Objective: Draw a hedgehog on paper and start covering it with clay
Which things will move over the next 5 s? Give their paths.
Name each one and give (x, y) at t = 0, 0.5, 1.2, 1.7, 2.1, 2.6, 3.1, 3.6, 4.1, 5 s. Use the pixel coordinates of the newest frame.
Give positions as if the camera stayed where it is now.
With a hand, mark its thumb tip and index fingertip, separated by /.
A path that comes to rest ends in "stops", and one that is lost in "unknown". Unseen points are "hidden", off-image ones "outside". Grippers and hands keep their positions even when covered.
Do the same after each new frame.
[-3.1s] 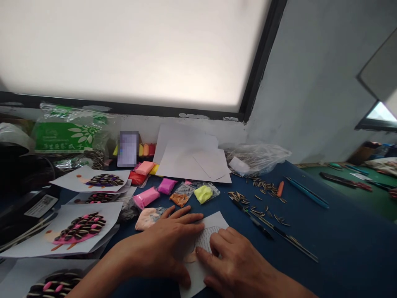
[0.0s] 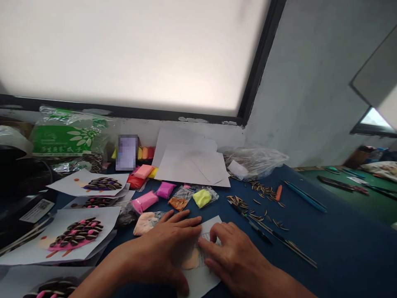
left hand: (191, 296)/(208, 230) outside/(203, 223) (190, 297)/(202, 223) unknown
right hand: (207, 257)/(202, 252) (201, 264)/(201, 261) (206, 261)/(197, 251) (202, 265)/(196, 257) (208, 264)/(200, 255) (204, 282)/(197, 269) (203, 290)/(191, 271) (202, 294)/(188, 273) outside/(186, 276) outside/(182, 266)

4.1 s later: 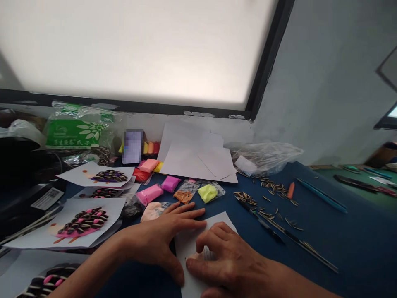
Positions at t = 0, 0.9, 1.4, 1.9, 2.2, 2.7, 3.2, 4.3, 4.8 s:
right hand: outside/(191, 272) outside/(187, 262) (189, 296)/(188, 259) (194, 292)/(190, 263) outside/(189, 268) outside/(187, 265) (211, 256)/(202, 250) (205, 268)/(201, 251) (205, 268)/(199, 249)

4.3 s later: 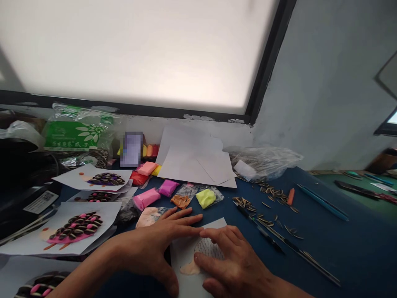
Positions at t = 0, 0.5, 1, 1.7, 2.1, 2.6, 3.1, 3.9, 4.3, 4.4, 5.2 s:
right hand: (200, 278)/(197, 259) (201, 279)/(195, 257) (206, 274)/(196, 257) (207, 274)/(195, 252) (217, 262)/(203, 257) (206, 272)/(199, 262) (205, 275)/(197, 253) (206, 278)/(200, 261) (208, 273)/(199, 254) (205, 277)/(196, 251) (203, 295)/(192, 275)

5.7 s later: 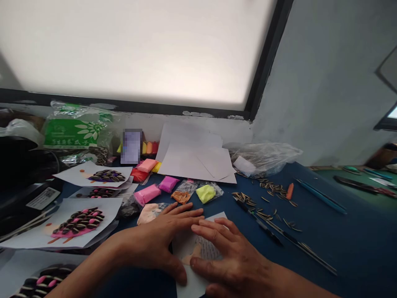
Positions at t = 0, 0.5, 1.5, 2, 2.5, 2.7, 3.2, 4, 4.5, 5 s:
right hand: (204, 292)/(192, 267) (203, 286)/(192, 259) outside/(186, 257) (202, 278)/(196, 251) (204, 274)/(197, 251) (201, 282)/(194, 256) (199, 290)/(189, 267) (204, 279)/(197, 251) (204, 279)/(195, 261) (203, 289)/(191, 266)

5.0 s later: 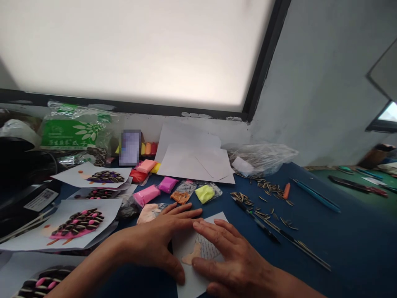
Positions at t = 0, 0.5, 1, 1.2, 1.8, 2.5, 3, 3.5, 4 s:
right hand: (203, 286)/(191, 264) outside/(185, 261) (193, 281)/(183, 264) (192, 280)/(185, 265) (196, 274)/(188, 257) (203, 272)/(195, 254) (201, 276)/(194, 246) (211, 259)/(202, 237) (203, 268)/(194, 247)

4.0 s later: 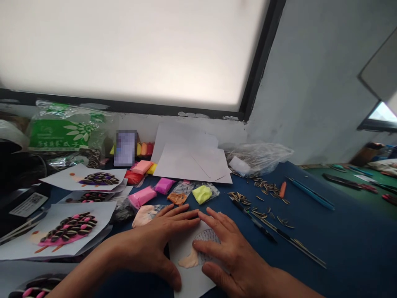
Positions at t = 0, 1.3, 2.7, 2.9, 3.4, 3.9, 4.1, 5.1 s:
right hand: (200, 270)/(192, 248) (202, 272)/(194, 247) (204, 273)/(192, 255) (203, 270)/(192, 252) (203, 269)/(192, 247) (205, 278)/(193, 257) (206, 284)/(192, 259) outside/(187, 259)

